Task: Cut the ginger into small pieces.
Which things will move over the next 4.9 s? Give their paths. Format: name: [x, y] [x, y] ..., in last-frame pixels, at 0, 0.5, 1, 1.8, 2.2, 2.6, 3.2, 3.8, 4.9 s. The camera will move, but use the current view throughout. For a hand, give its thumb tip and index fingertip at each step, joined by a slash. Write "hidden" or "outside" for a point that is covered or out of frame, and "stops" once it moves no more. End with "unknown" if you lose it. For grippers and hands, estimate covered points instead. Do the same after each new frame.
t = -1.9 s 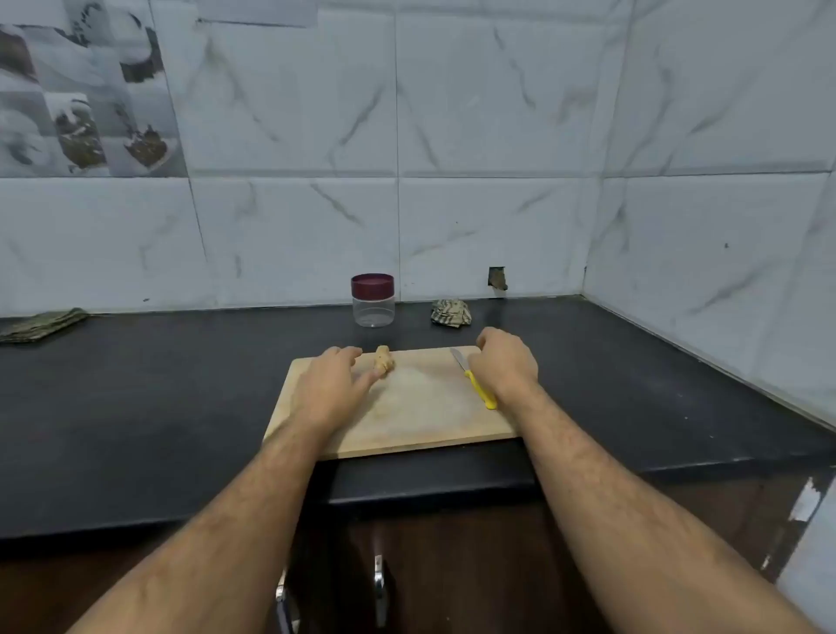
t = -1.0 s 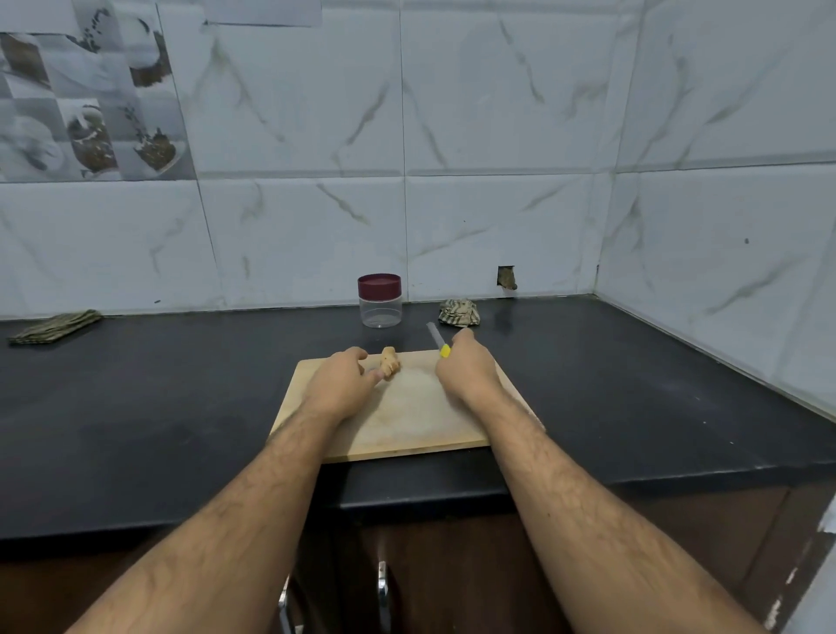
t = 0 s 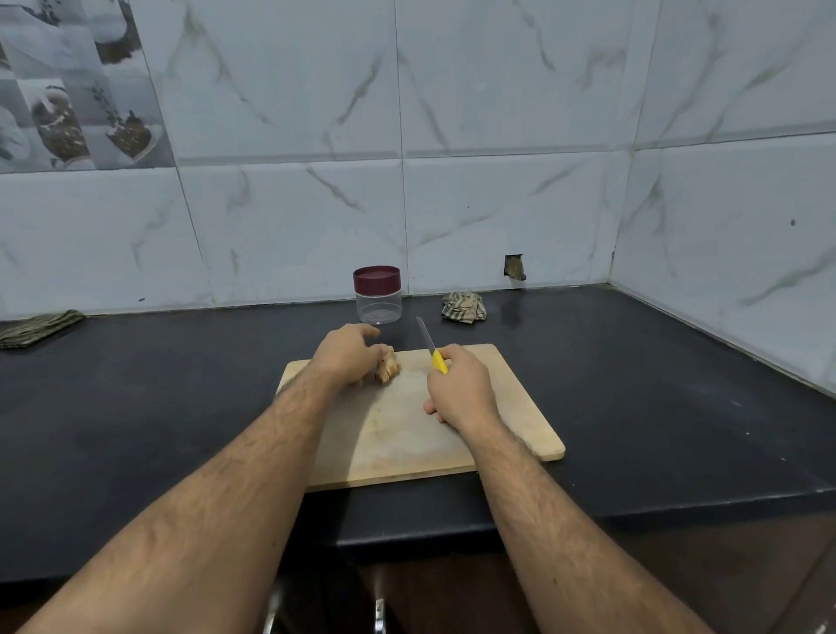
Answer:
yellow-handled knife: [435, 354] [435, 354] [435, 355] [433, 355] [429, 347] [428, 349] [427, 367] [421, 394] [410, 390]
ginger root: [388, 365] [389, 371] [390, 388] stops
left hand: [386, 343]/[376, 328] [391, 353]/[387, 358] [391, 368]/[382, 365] [384, 370]/[381, 362] stops
right hand: [444, 374]/[431, 358] [445, 373]/[431, 359] [443, 374]/[432, 363] [434, 367]/[428, 358] [436, 361]/[427, 358] [431, 357]/[431, 357] [429, 373]/[428, 375] [436, 403]/[406, 385] [419, 399]/[398, 384]

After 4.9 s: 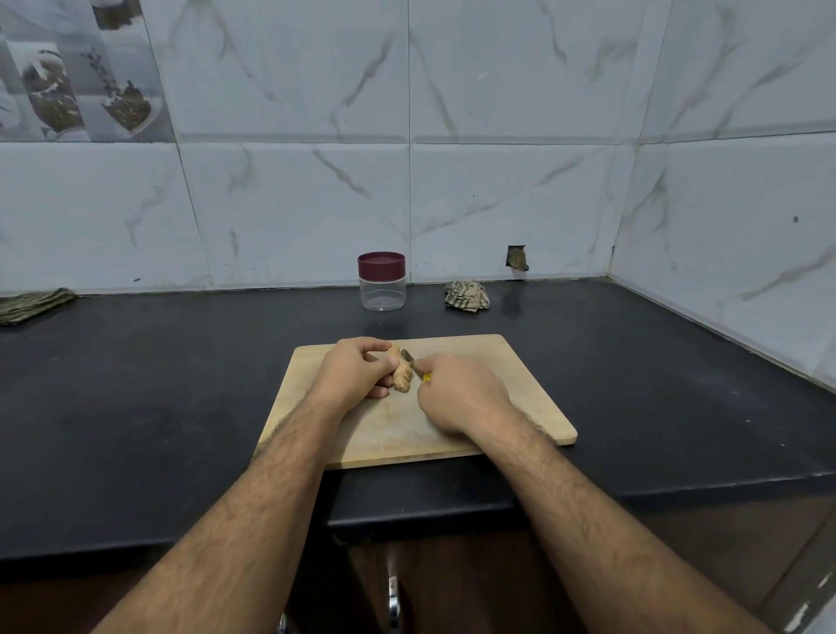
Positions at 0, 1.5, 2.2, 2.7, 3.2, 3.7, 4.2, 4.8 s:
right hand: [432, 382]/[410, 368] [448, 403]/[419, 372] [442, 394]/[413, 372] [443, 388]/[418, 373] [441, 387]/[416, 373] [427, 373]/[421, 379] [430, 365]/[431, 378] [440, 373]/[432, 379]

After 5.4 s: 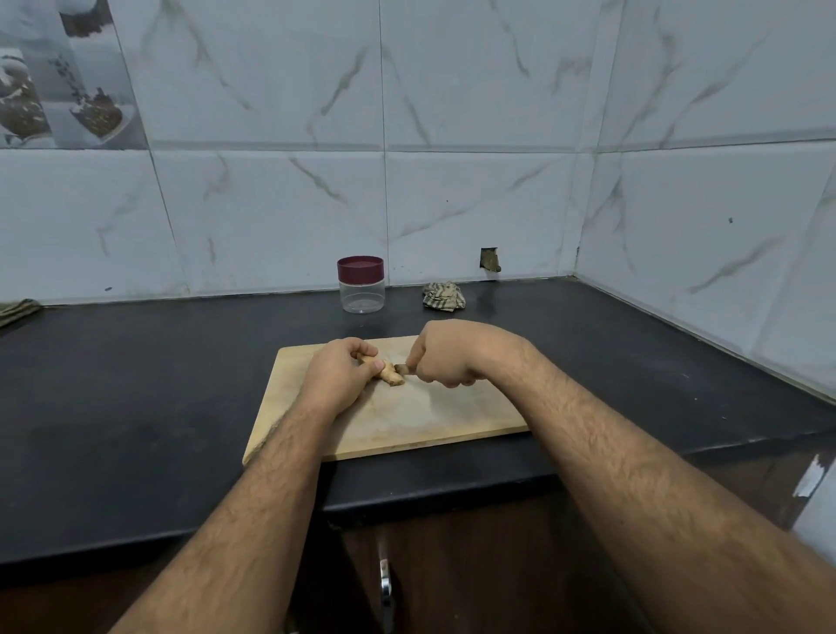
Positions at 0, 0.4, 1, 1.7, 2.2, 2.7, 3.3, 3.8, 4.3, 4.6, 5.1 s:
yellow-handled knife: [405, 370] [423, 377] [422, 381] [415, 383] [412, 380] [418, 385] [415, 370] [388, 365] [383, 366] stops
ginger root: [389, 374] [390, 373] [391, 373] [390, 374] [392, 373] [390, 369] [368, 375] stops
left hand: [381, 360]/[376, 353] [380, 360]/[375, 352] [379, 364]/[375, 368] [382, 367]/[373, 367] [384, 365]/[371, 366] [388, 360]/[360, 369] [365, 356]/[371, 367] [360, 356]/[363, 374] stops
right hand: [431, 367]/[422, 377] [451, 372]/[431, 386] [437, 393]/[405, 371] [430, 396]/[406, 373] [435, 404]/[417, 393] [440, 403]/[415, 389] [439, 391]/[415, 376] [404, 382]/[390, 374] [395, 381]/[382, 374] stops

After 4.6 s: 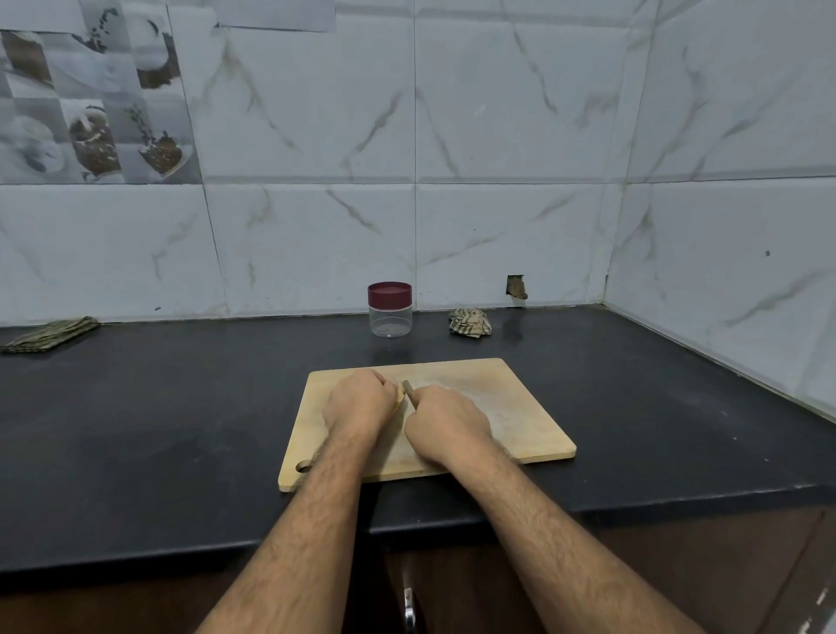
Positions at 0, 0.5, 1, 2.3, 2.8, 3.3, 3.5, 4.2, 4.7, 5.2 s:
yellow-handled knife: [411, 393] [408, 391] [407, 398] [432, 409] [440, 407] [425, 401] [422, 399] [429, 397] [419, 396] [412, 398]
left hand: [386, 377]/[386, 395] [385, 379]/[386, 399] [384, 379]/[384, 397] [388, 381]/[378, 395] [404, 385]/[365, 406] [406, 387]/[369, 406] [405, 385]/[368, 407] [403, 386]/[364, 411] stops
right hand: [426, 412]/[409, 399] [421, 409]/[407, 402] [430, 424]/[417, 428] [447, 427]/[417, 393] [456, 427]/[427, 395] [440, 419]/[416, 386] [435, 418]/[414, 392] [448, 421]/[427, 386] [433, 418]/[410, 391] [427, 415]/[404, 394]

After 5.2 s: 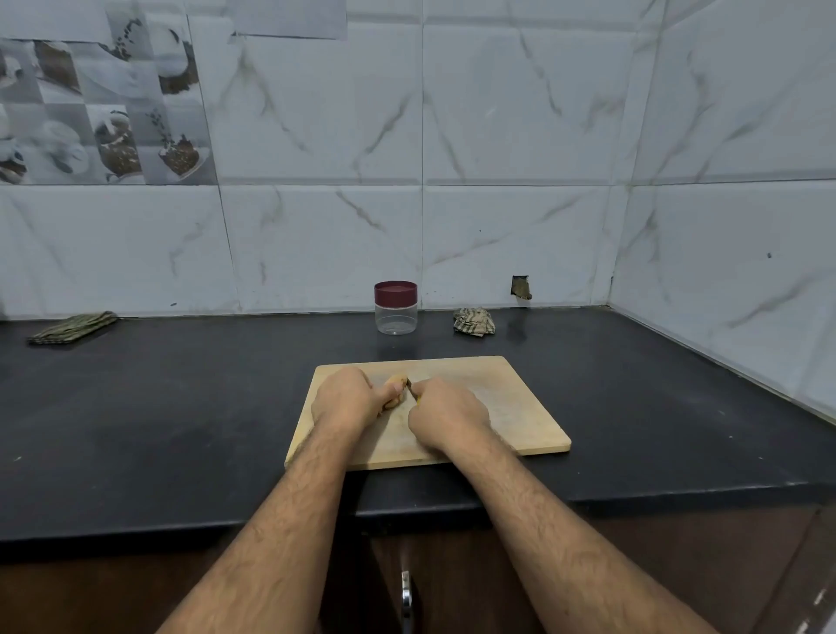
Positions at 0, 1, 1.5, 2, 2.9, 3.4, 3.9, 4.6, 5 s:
yellow-handled knife: [413, 391] [418, 391] [447, 387] [443, 410] [484, 415] [470, 397] [502, 399] [510, 408] [506, 405]
ginger root: [395, 391] [374, 392] stops
ginger peel scraps: hidden [403, 381] [443, 389] [484, 398] stops
left hand: [402, 378]/[367, 406] [372, 377]/[349, 410] stops
right hand: [427, 407]/[406, 388] [433, 403]/[421, 394] [466, 408]/[454, 391] [460, 423]/[446, 410] [499, 429]/[479, 412] [486, 414]/[472, 409] [515, 416]/[498, 398] [523, 425]/[505, 404] [525, 418]/[507, 406]

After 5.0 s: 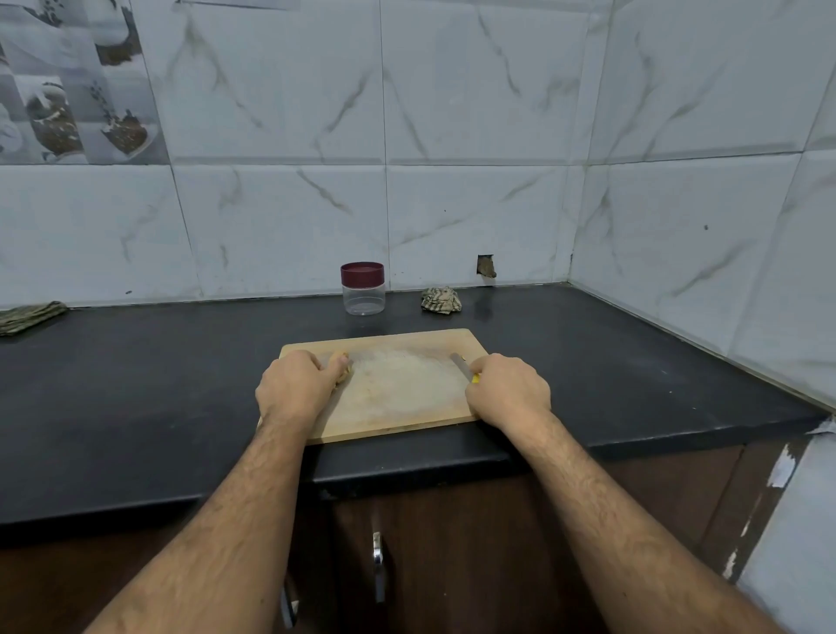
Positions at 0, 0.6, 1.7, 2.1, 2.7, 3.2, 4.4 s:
yellow-handled knife: [469, 373] [448, 371] [420, 363] [416, 360] [415, 362] [405, 369] [388, 366]
ginger root: [342, 370] [347, 369] [386, 372] stops
left hand: [342, 351]/[322, 382] [347, 351]/[325, 384] [381, 368]/[370, 356] [381, 376]/[372, 362] [377, 378]/[374, 363] [376, 372]/[374, 361] [382, 373]/[385, 362]
right hand: [486, 383]/[470, 373] [459, 382]/[446, 367] [425, 370]/[420, 363] [421, 373]/[424, 380] [420, 367]/[414, 374] [421, 381]/[392, 351] [408, 388]/[388, 353]

